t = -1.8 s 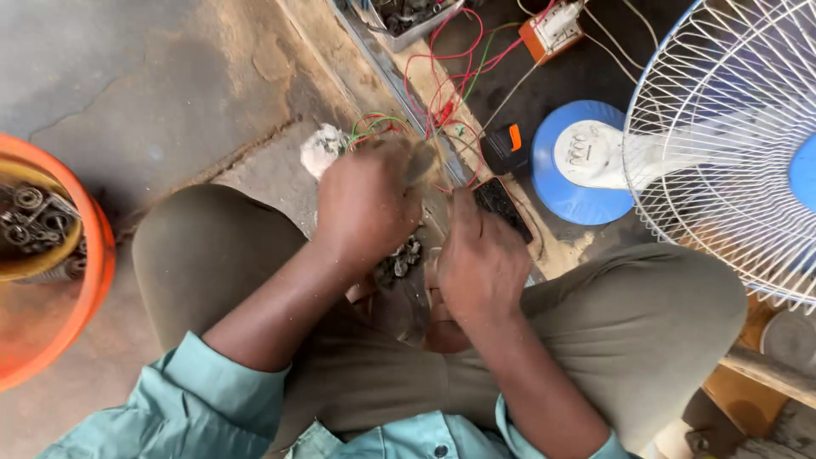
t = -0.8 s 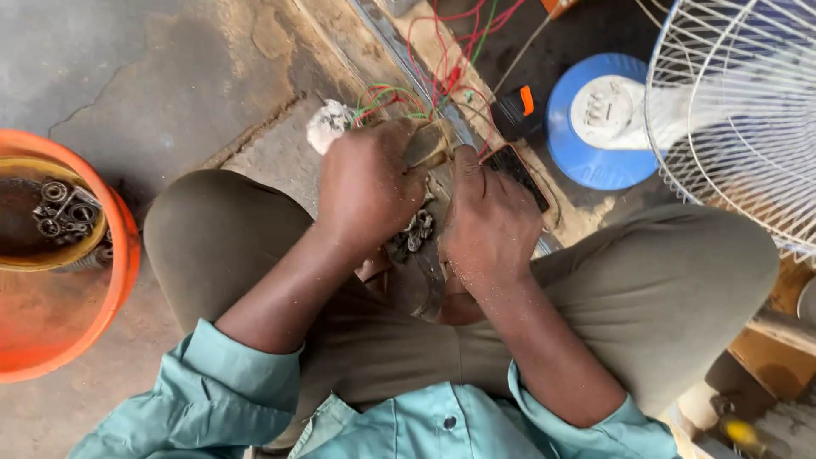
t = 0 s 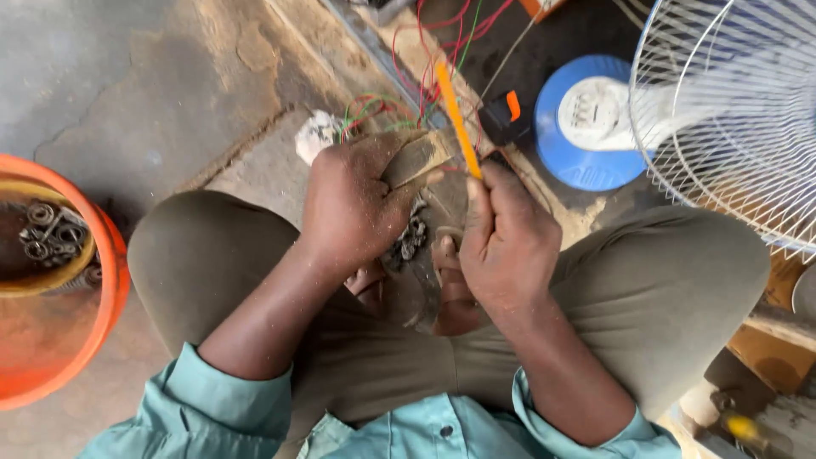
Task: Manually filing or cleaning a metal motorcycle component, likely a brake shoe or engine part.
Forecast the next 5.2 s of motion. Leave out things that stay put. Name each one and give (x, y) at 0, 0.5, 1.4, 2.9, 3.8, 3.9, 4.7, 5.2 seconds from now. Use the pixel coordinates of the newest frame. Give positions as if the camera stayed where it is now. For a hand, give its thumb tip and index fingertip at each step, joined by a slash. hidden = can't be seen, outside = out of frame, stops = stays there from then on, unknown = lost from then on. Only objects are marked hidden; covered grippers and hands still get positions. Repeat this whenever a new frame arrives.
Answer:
curved metal brake shoe: (421, 157) (424, 163) (415, 159) (363, 117) (433, 145) (422, 133) (410, 130) (403, 135)
orange hacksaw blade: (458, 121) (440, 125) hidden hidden (446, 78) (443, 82) (430, 87) (430, 92)
left hand: (437, 176)/(419, 132) (426, 182)/(422, 140) (404, 184)/(398, 156) (374, 126)/(369, 102) (415, 168)/(437, 106) (410, 157)/(426, 93) (428, 138)/(410, 97) (430, 144)/(413, 114)
right hand: (474, 186)/(481, 167) (458, 190)/(471, 141) (454, 191)/(445, 139) (446, 200)/(432, 154) (469, 155)/(471, 122) (466, 151)/(464, 130) (453, 154)/(448, 136) (462, 154)/(451, 121)

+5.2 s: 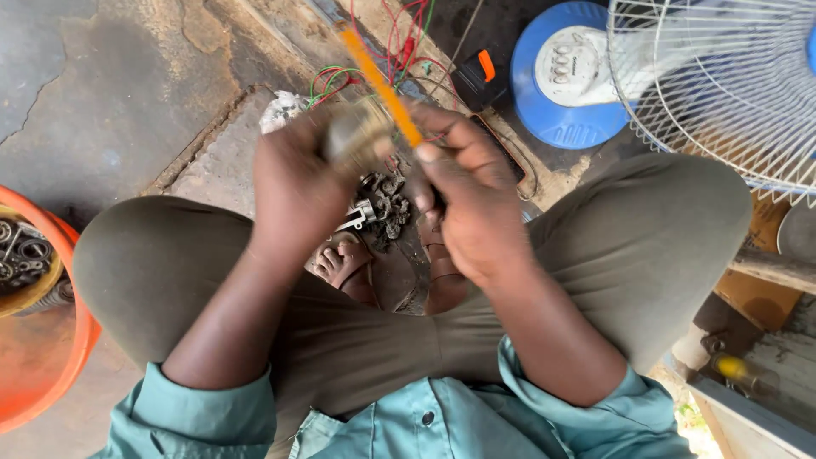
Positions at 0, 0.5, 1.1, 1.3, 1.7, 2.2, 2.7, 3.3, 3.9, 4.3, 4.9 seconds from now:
curved metal brake shoe: (357, 135) (302, 135) (367, 149) (368, 150) (348, 137) (358, 139) (365, 134) (336, 128) (352, 132) (318, 109) (315, 109)
orange hacksaw blade: (383, 87) (439, 65) (378, 96) (369, 99) (360, 89) (368, 76) (375, 74) (360, 81) (354, 71) (358, 81) (350, 79)
left hand: (387, 143)/(367, 111) (244, 76)/(321, 98) (377, 171)/(364, 111) (377, 175)/(367, 117) (348, 172)/(336, 105) (360, 165)/(343, 115) (366, 159)/(354, 108) (349, 155)/(334, 106) (356, 165)/(338, 108) (324, 136)/(313, 81) (321, 143)/(305, 78)
right hand: (422, 151)/(409, 116) (429, 142)/(414, 127) (415, 160)/(416, 119) (415, 169)/(419, 141) (412, 168)/(409, 140) (412, 154)/(415, 130) (417, 157)/(422, 133) (404, 156)/(402, 136) (402, 146)/(399, 124) (408, 146)/(406, 122) (400, 152)/(397, 129)

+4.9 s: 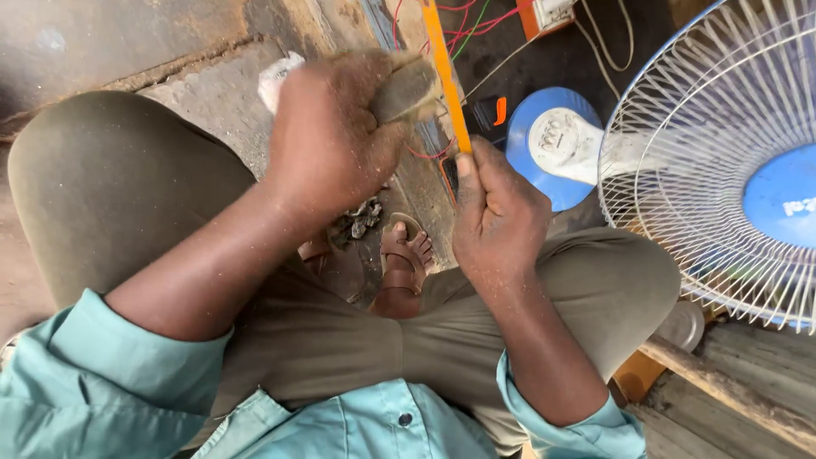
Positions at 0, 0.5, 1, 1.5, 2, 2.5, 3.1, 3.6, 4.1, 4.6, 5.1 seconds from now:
curved metal brake shoe: (408, 89) (428, 131) (420, 111) (408, 82) (432, 139) (399, 83) (395, 77) (434, 140) (396, 87) (458, 144) (460, 151)
orange hacksaw blade: (447, 77) (454, 76) (445, 74) (449, 78) (451, 75) (444, 78) (445, 84) (454, 85) (445, 83) (573, 89) (602, 102)
left hand: (398, 123)/(413, 57) (422, 154)/(423, 105) (431, 119)/(429, 87) (429, 104)/(419, 63) (424, 157)/(442, 106) (433, 103)/(414, 56) (418, 101)/(395, 70) (417, 153)/(442, 106) (424, 113)/(409, 56) (466, 183)/(471, 107) (457, 192)/(469, 118)
right hand: (468, 158)/(468, 136) (467, 153)/(467, 129) (465, 155)/(470, 131) (469, 158)/(477, 136) (470, 153)/(471, 147) (463, 162)/(473, 136) (462, 166)/(471, 139) (468, 164)/(475, 142) (463, 164)/(471, 138) (564, 148)/(530, 147) (583, 168)/(578, 136)

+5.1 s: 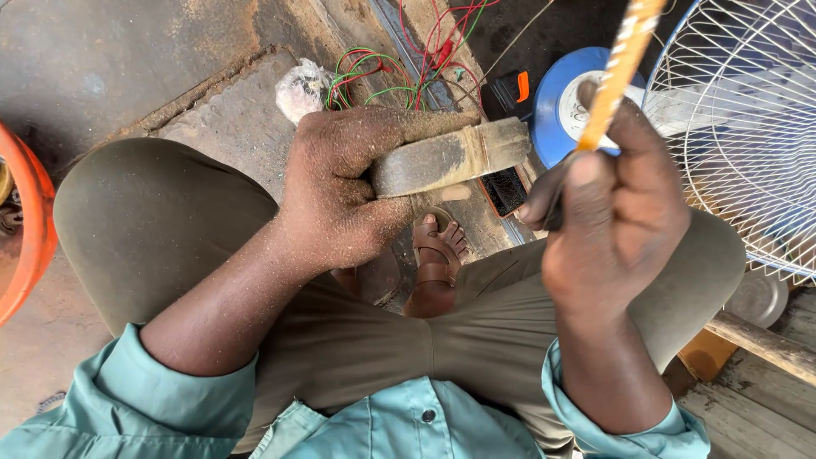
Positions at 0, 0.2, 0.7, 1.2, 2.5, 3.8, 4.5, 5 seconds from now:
curved metal brake shoe: (453, 154) (449, 148) (442, 163) (420, 131) (436, 148) (366, 61) (442, 140) (445, 139)
orange hacksaw blade: (618, 74) (565, 89) (479, 105) (444, 100) (448, 79) (496, 72) (547, 211) (515, 151)
left hand: (455, 199)/(457, 117) (450, 189)/(453, 119) (440, 197)/(455, 128) (414, 153)/(417, 92) (415, 175)/(436, 99) (386, 88)/(343, 33) (458, 183)/(451, 103) (468, 182)/(455, 106)
right hand: (600, 156)/(595, 117) (544, 180)/(607, 96) (472, 207)/(513, 140) (489, 201)/(481, 133) (492, 194)/(485, 125) (503, 188)/(512, 114) (576, 161)/(570, 114) (528, 143)/(507, 122)

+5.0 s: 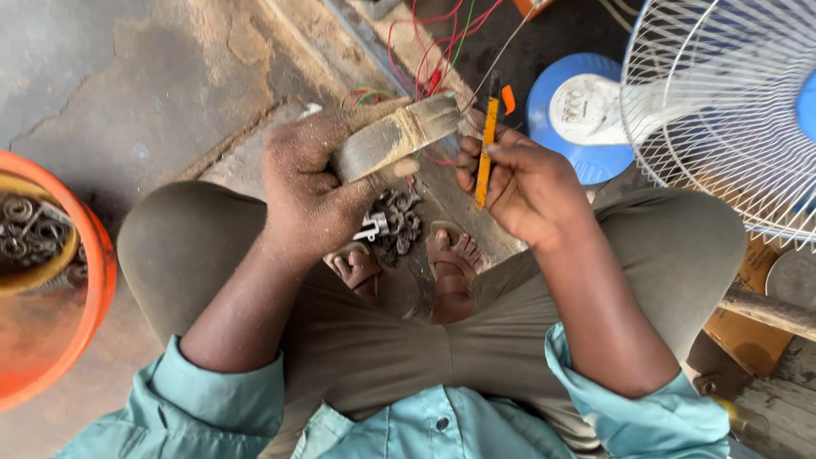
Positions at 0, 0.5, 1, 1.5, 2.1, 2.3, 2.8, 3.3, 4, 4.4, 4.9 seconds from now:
curved metal brake shoe: (398, 136) (397, 136) (405, 147) (408, 149) (340, 98) (369, 122) (384, 120) (382, 126) (395, 135) (390, 143) (387, 139)
orange hacksaw blade: (486, 147) (521, 91) (437, 104) (422, 105) (408, 114) (407, 101) (419, 102) (412, 95) (413, 96) (406, 104) (406, 100)
left hand: (423, 169)/(401, 109) (419, 166)/(406, 100) (405, 168)/(406, 100) (401, 169)/(407, 108) (370, 142)/(341, 143) (392, 156)/(382, 121) (391, 161)/(380, 120) (412, 152)/(402, 100) (409, 174)/(396, 135) (393, 157)/(384, 102) (391, 154)/(386, 99)
right hand: (494, 137)/(475, 123) (503, 144)/(483, 117) (456, 178)/(474, 126) (451, 171)/(456, 130) (448, 163)/(449, 153) (442, 167)/(443, 157) (459, 160)/(454, 137) (463, 159)/(456, 133) (464, 162)/(453, 135) (461, 180)/(451, 151) (453, 172)/(440, 140)

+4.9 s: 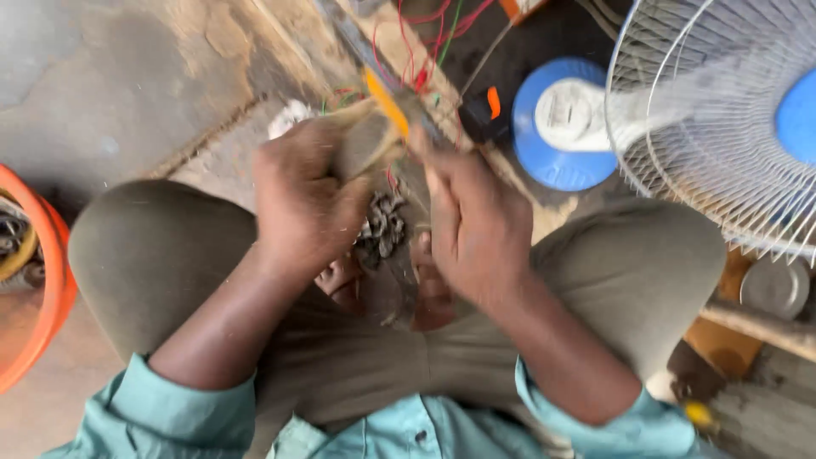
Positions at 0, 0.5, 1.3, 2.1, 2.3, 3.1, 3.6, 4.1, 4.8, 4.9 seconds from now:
curved metal brake shoe: (365, 140) (331, 118) (279, 77) (344, 142) (344, 146) (370, 154) (352, 133) (373, 165) (384, 167) (380, 164)
orange hacksaw blade: (384, 99) (386, 110) (379, 133) (395, 133) (392, 137) (372, 122) (374, 111) (386, 100) (378, 88) (375, 84)
left hand: (369, 155)/(362, 98) (345, 132)/(321, 90) (331, 108)/(300, 79) (376, 170)/(348, 94) (370, 170)/(344, 99) (375, 172)/(373, 113) (359, 171)/(358, 117) (354, 181)/(361, 147) (373, 182)/(367, 133) (374, 210)/(375, 165)
right hand: (434, 175)/(420, 142) (434, 173)/(423, 143) (442, 205)/(431, 173) (451, 204)/(448, 162) (447, 206)/(444, 164) (429, 205)/(421, 153) (428, 200)/(421, 148) (441, 195)/(430, 149) (434, 183)/(422, 130) (428, 179)/(418, 119)

